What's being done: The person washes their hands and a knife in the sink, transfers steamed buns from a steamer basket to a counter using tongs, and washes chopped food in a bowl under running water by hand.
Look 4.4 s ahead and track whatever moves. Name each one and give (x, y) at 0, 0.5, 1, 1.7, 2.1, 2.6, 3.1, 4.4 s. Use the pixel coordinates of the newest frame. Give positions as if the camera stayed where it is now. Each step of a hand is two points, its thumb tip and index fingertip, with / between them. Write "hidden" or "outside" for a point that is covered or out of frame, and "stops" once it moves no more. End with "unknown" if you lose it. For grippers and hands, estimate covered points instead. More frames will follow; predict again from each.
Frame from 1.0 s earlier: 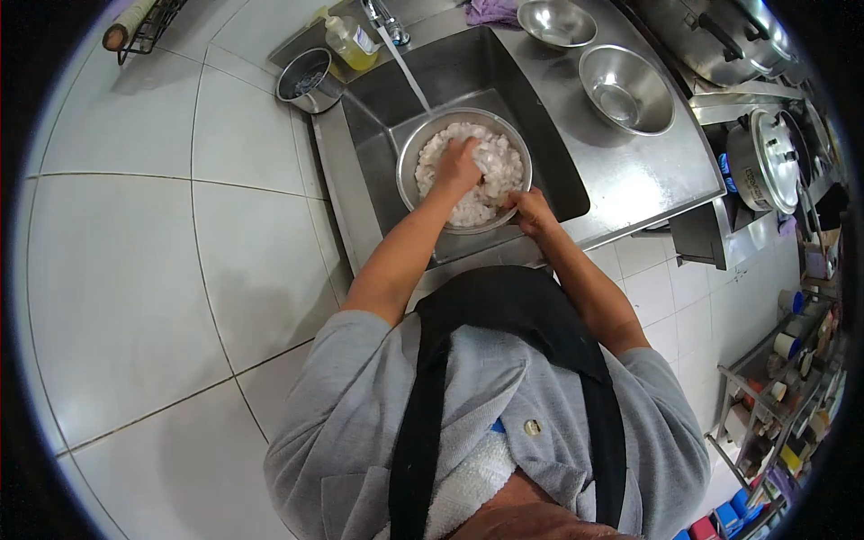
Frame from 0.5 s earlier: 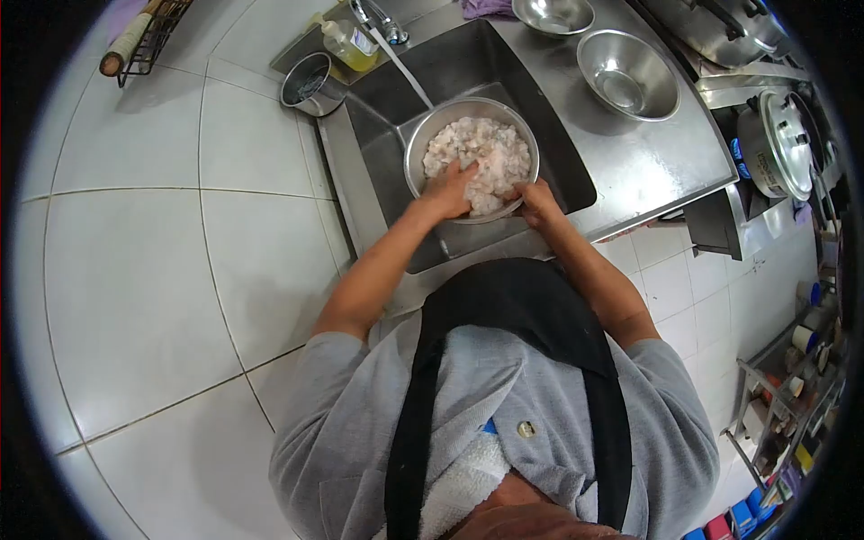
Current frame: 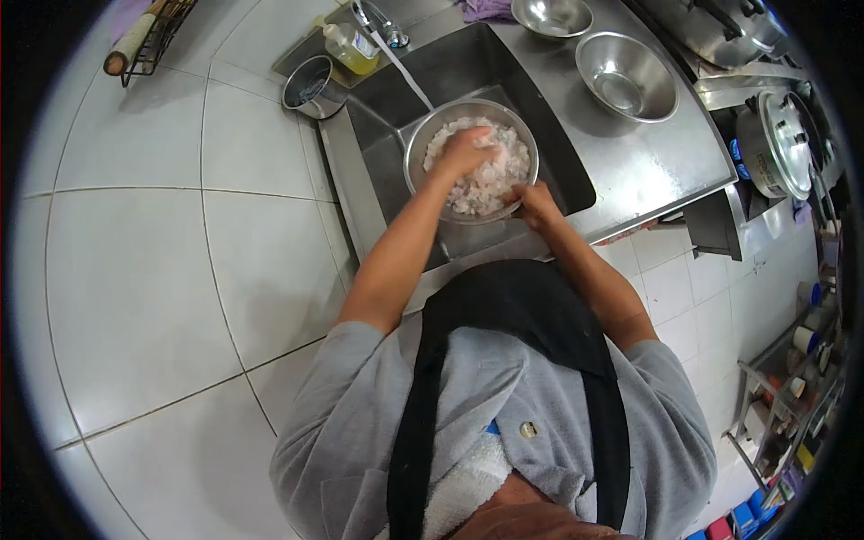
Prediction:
steel bowl of pale chopped food: (471, 161) (470, 161) (470, 161) (476, 161) (481, 158) (484, 158) (447, 102) (475, 147)
left hand: (497, 152)/(490, 132) (486, 136)/(480, 121) (487, 144)/(478, 127) (510, 175)/(518, 150) (465, 171)/(478, 146) (471, 167)/(482, 141) (344, 119)/(363, 109) (463, 158)/(426, 133)
right hand: (512, 188)/(509, 186) (515, 188)/(510, 185) (512, 193)/(511, 176) (516, 190)/(516, 176) (520, 191)/(518, 176) (524, 191)/(522, 179) (526, 152)/(524, 137) (524, 180)/(520, 169)

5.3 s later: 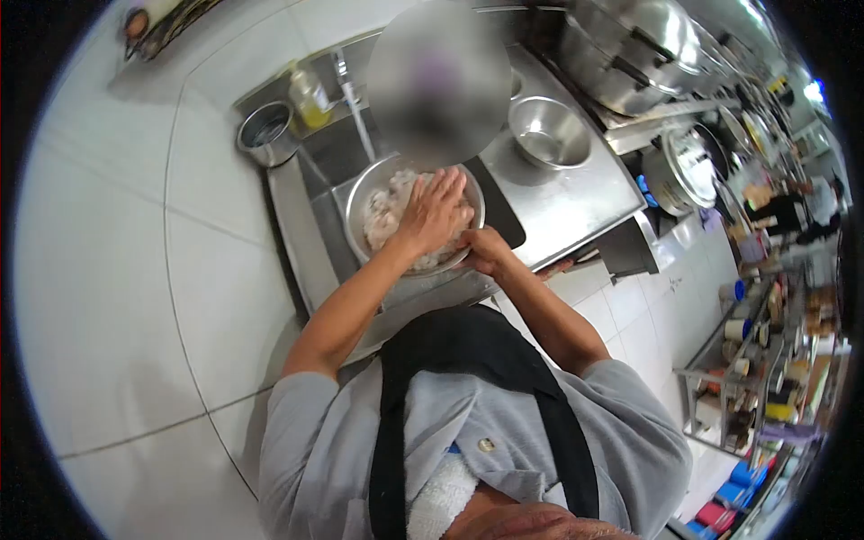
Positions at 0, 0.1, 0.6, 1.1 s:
steel bowl of pale chopped food: (414, 213) (418, 208) (422, 218) (494, 148)
left hand: (456, 210)/(450, 179) (453, 219)/(456, 193) (368, 220)/(362, 215) (439, 141)/(435, 132)
right hand: (459, 239)/(454, 233) (460, 237)/(456, 233) (464, 241)/(460, 237) (550, 158)/(547, 167)

